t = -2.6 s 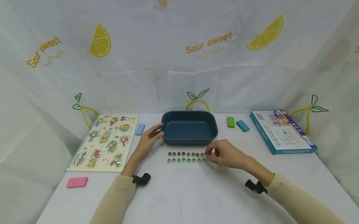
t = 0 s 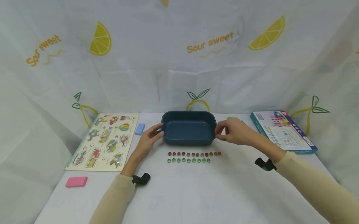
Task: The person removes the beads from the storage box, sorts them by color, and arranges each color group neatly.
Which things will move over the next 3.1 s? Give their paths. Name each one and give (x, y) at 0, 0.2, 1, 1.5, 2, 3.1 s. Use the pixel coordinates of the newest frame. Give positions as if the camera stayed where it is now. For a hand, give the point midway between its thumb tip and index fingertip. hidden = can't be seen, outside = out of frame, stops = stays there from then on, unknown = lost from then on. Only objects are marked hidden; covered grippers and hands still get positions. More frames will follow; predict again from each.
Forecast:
red glass bead: (217, 136) (225, 151) stops
right hand: (221, 137) (228, 151) (222, 130) (209, 120) (207, 119) (235, 153)

